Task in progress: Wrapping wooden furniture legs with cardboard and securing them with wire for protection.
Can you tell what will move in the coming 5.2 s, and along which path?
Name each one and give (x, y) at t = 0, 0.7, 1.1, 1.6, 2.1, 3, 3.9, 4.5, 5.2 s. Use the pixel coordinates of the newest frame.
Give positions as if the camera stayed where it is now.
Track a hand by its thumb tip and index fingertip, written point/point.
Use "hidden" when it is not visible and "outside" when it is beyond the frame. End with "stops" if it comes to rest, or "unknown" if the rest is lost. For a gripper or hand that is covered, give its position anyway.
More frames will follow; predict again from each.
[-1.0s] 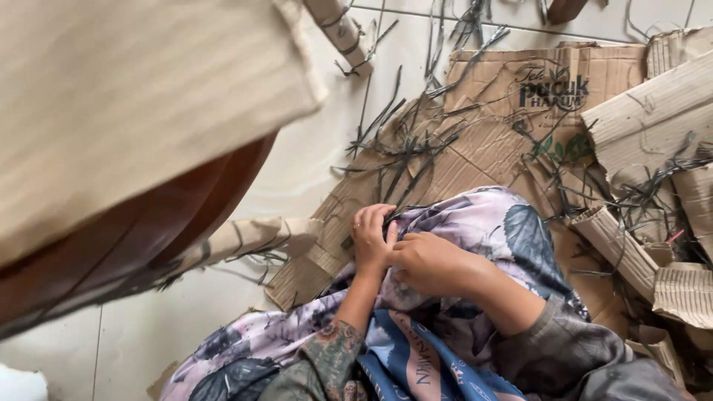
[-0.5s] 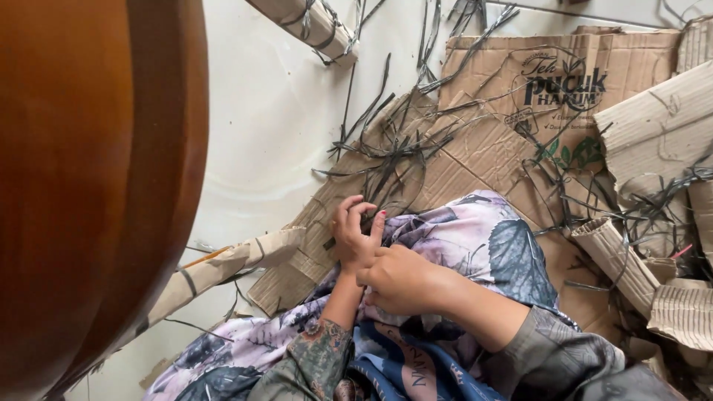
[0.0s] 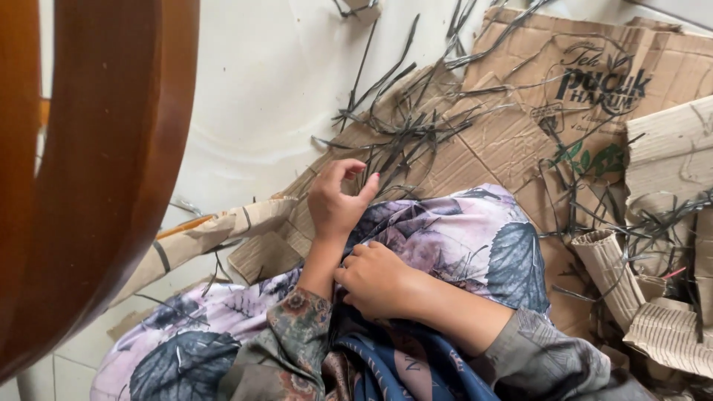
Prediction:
short black string piece: hidden (348, 209) (415, 228) hidden hidden hidden (686, 329) (686, 343) (686, 343)
long black tying string: hidden hidden hidden hidden (706, 226) (706, 226) (706, 226) (680, 214) outside
left hand: (377, 175)/(362, 168) (347, 189)/(350, 185) (375, 214)/(379, 210) (413, 235)/(425, 232) (568, 317)/(585, 322) (566, 306)/(579, 312) (569, 312)/(568, 299) (584, 306)/(585, 295) (577, 352)/(584, 348)
right hand: (349, 301)/(349, 281) (344, 206)/(341, 174) (421, 177)/(422, 213) (494, 275)/(482, 272) (556, 252)/(580, 235) (632, 274)/(630, 268) (594, 290)/(611, 290) (593, 232)/(601, 231) (622, 269)/(629, 294)

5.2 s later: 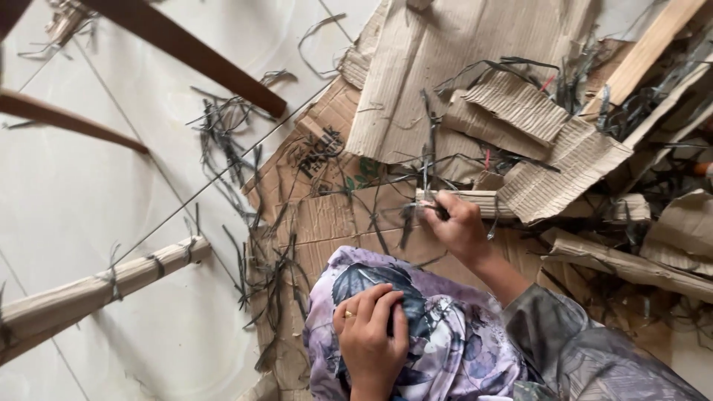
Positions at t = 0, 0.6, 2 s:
long black tying string: (428, 162) (421, 157) outside
left hand: (397, 303)/(400, 295) (395, 268)/(397, 264) outside
right hand: (424, 209)/(444, 216) (422, 181)/(428, 185) outside

